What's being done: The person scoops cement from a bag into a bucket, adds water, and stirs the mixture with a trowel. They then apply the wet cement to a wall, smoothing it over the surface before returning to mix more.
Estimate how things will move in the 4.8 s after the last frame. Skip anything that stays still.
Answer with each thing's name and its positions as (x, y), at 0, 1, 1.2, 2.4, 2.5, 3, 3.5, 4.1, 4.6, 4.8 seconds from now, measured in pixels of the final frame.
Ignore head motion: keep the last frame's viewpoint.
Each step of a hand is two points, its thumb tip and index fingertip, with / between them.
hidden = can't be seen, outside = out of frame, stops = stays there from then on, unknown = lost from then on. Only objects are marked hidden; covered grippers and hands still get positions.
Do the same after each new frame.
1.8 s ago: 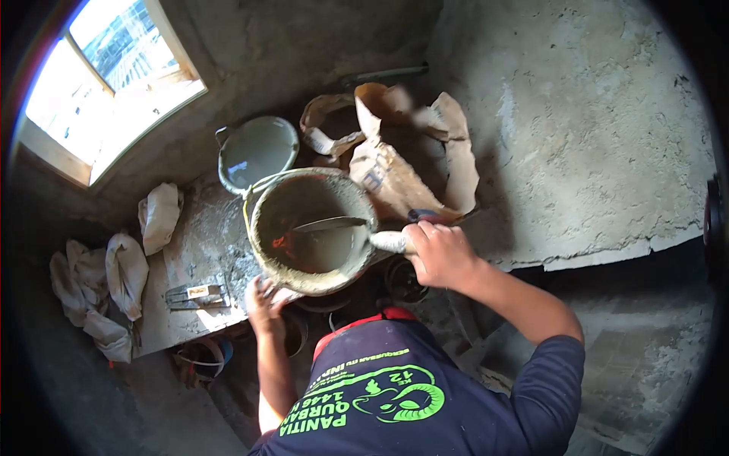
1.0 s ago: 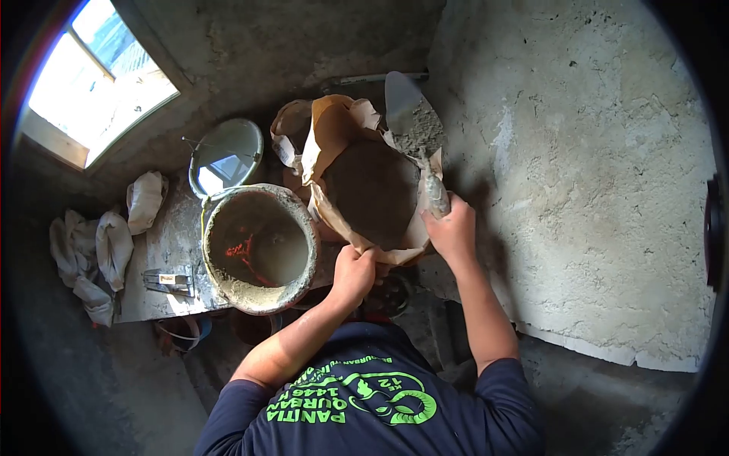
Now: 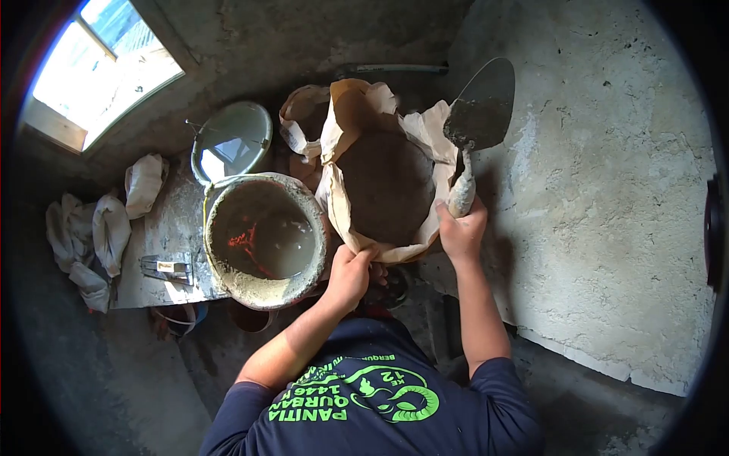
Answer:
steel trowel with cement-caked handle: (473, 128) (402, 220) (402, 216) (405, 181) (408, 176) (353, 183) (260, 248) (270, 238) (302, 181) (399, 179)
left hand: (373, 248)/(384, 255) (371, 261)/(357, 223) (375, 263)/(361, 224) (340, 249)/(346, 231) (339, 254)/(346, 230) (269, 294)/(271, 286) (206, 301)/(208, 296) (201, 299)/(204, 294) (196, 286)/(199, 282) (214, 289)/(216, 282)
right hand: (439, 201)/(448, 191) (406, 225)/(420, 227) (391, 226)/(408, 229) (439, 190)/(449, 214) (447, 186)/(458, 212) (419, 191)/(435, 232) (292, 260)/(304, 274) (298, 267)/(303, 254) (352, 269)/(353, 230) (427, 227)/(440, 211)

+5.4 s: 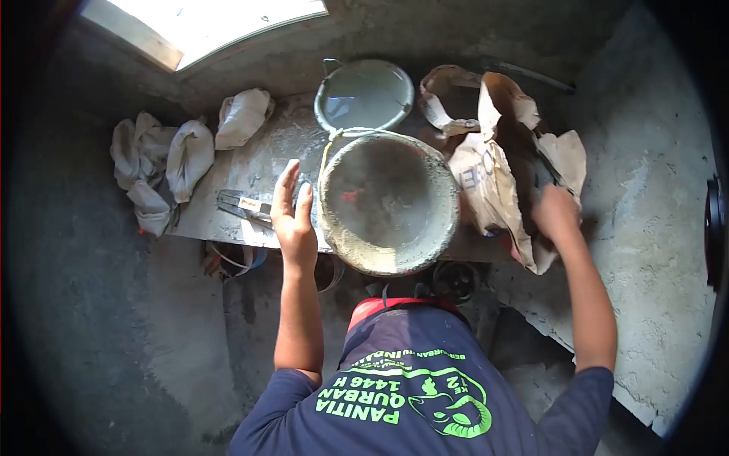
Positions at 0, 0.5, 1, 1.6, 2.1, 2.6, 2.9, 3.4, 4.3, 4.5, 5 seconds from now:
steel trowel with cement-caked handle: (540, 188) (524, 204) (528, 203) (538, 185) (557, 165) (423, 186) (395, 210) (394, 212) (371, 219) (381, 230) (406, 201)
left hand: (307, 189)/(295, 165) (418, 234)/(418, 202) (362, 208)/(361, 184) (290, 214)/(293, 194) (323, 222)/(327, 201) (309, 213)/(316, 184) (296, 224)/(297, 202) (279, 225)/(283, 213) (310, 157)/(339, 159) (319, 155)/(344, 158) (338, 165)/(351, 161)
right hand: (536, 199)/(545, 199) (522, 208)/(533, 213) (528, 202)/(527, 220) (566, 213)/(555, 218) (605, 209)/(591, 220) (486, 225)/(473, 224) (424, 237)/(425, 231) (413, 235)/(423, 225) (394, 256)/(396, 246) (405, 253)/(409, 250) (423, 232)/(427, 227)

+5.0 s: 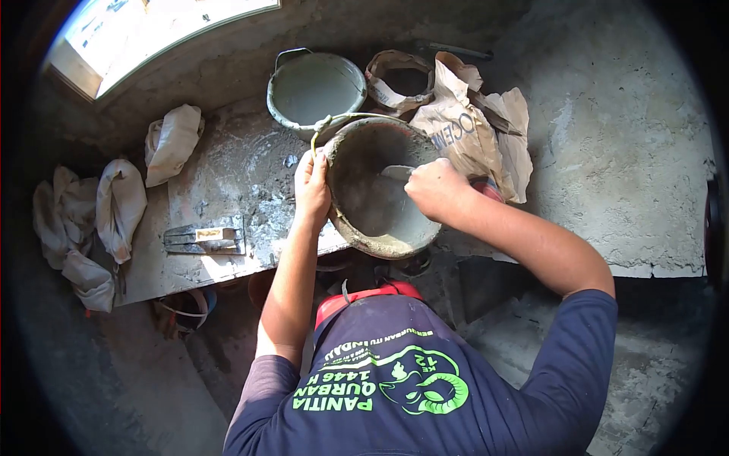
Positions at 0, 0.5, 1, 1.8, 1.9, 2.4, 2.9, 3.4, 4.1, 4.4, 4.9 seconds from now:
steel trowel with cement-caked handle: (400, 173) (394, 184) (406, 204) (403, 195) (415, 181) (404, 211) (401, 195) (403, 165) (389, 179) (414, 187) (397, 209)
left hand: (321, 155)/(332, 150) (321, 156)/(331, 151) (324, 156)/(332, 149) (326, 152)/(334, 149) (329, 153)/(337, 146) (327, 150)/(335, 145) (339, 149)/(346, 144) (341, 150)/(349, 144) (336, 151)/(344, 146) (327, 155)/(335, 149) (328, 152)/(336, 146)
right hand: (426, 196)/(426, 190) (423, 201)/(417, 187) (435, 227)/(432, 217) (435, 225)/(433, 217) (438, 209)/(437, 200) (432, 230)/(429, 222) (421, 233)/(420, 223) (421, 198)/(423, 192) (410, 217)/(411, 209) (431, 208)/(438, 205) (418, 231)/(419, 223)

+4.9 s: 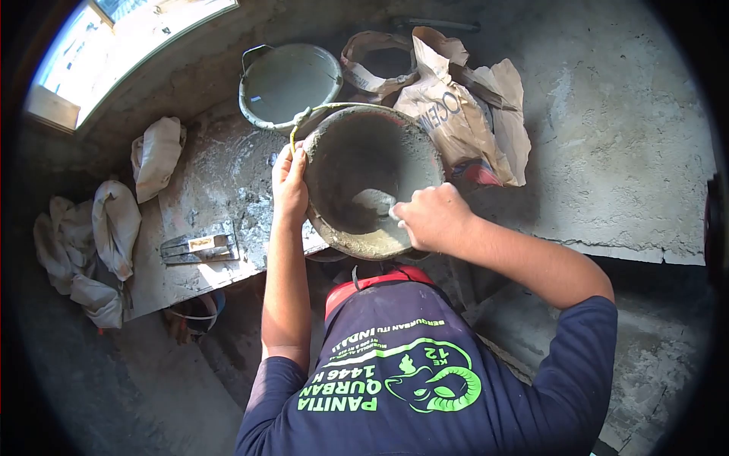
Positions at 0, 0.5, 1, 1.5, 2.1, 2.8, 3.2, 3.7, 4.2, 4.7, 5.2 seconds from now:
steel trowel with cement-caked handle: (382, 203) (411, 149) (396, 148) (384, 208) (394, 147) (407, 174) (410, 179) (404, 210) (423, 229) (465, 258) (428, 235)
cement-crusted mixing bucket with yellow handle: (374, 182) (382, 185) (387, 186) (380, 181) (377, 187) (359, 183) (363, 181) (368, 180) (364, 182) stops
left hand: (302, 150)/(310, 143) (317, 147)/(326, 140) (323, 149)/(333, 143) (310, 149)/(319, 142) (301, 157)/(309, 147) (271, 169)/(289, 158) (279, 175)/(290, 174) (277, 177)/(289, 173) (273, 175)/(283, 177) (278, 172)/(289, 172) (278, 172)/(289, 174)
right hand: (406, 225)/(407, 216) (418, 182)/(421, 175) (418, 180)/(420, 175) (406, 233)/(400, 219) (407, 182)/(412, 181) (446, 215)/(444, 190) (456, 218)/(458, 199) (439, 248)/(443, 223) (448, 264)/(452, 239) (459, 306)/(470, 288) (459, 262)/(447, 277)

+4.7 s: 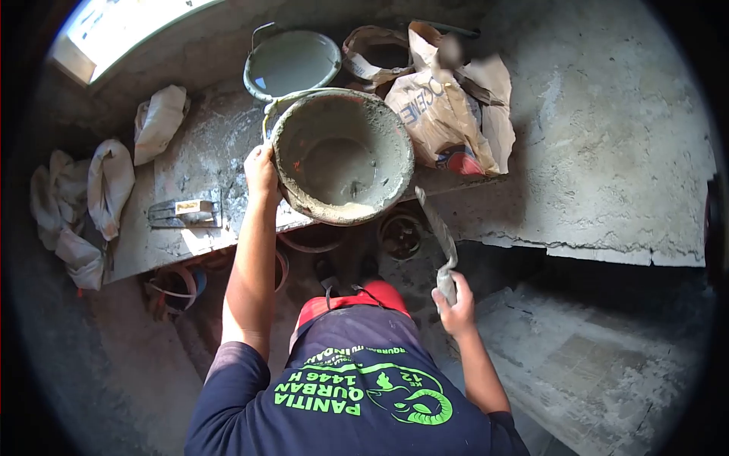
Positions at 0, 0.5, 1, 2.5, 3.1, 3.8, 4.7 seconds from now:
steel trowel with cement-caked handle: (443, 242) (407, 215) (446, 183) (386, 139) (512, 91) (468, 133) (472, 107)
left hand: (269, 141)/(279, 143) (269, 140)/(279, 144) (270, 140)/(279, 146) (266, 142)/(276, 146) (397, 146)/(389, 129) (457, 174)/(436, 151) (457, 161)/(449, 153)
right hand: (434, 290)/(447, 274) (437, 244)/(424, 261) (458, 238)/(468, 216) (426, 172)/(430, 162) (553, 142)/(552, 119) (474, 136)/(480, 140) (491, 115)/(488, 129)

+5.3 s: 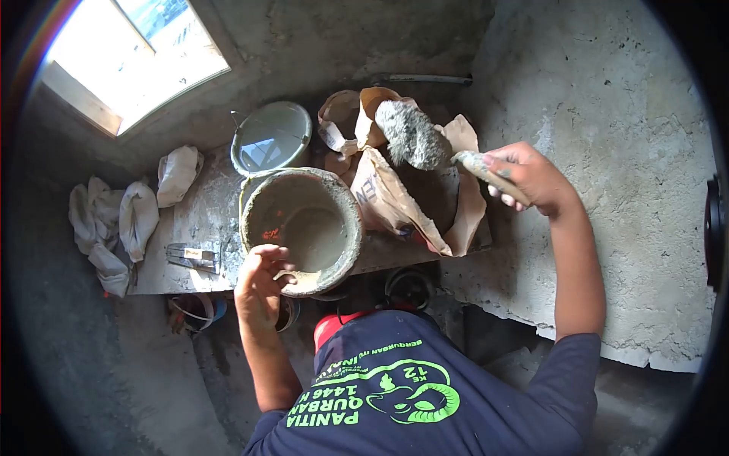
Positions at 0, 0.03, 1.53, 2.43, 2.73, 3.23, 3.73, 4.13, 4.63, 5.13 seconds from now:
steel trowel with cement-caked handle: (433, 149) (431, 145) (299, 225) (303, 238) (308, 257) (312, 217) (296, 242) (315, 242) (317, 247) (308, 235)
left hand: (253, 259)/(272, 249) (245, 259)/(264, 250) (241, 201)/(262, 197) (248, 205)/(264, 198) (249, 205)/(264, 200) (253, 202)/(267, 197) (251, 206)/(265, 200) (251, 207)/(264, 201) (255, 209)/(267, 203) (259, 212)/(270, 205)
right hand: (483, 161)/(477, 176) (483, 158)/(477, 173) (315, 262)/(320, 248) (320, 266)/(323, 254) (331, 275)/(336, 274) (323, 247)/(329, 245) (312, 257)/(316, 249) (332, 250)/(333, 243) (331, 253)/(336, 245) (322, 267)/(321, 257)

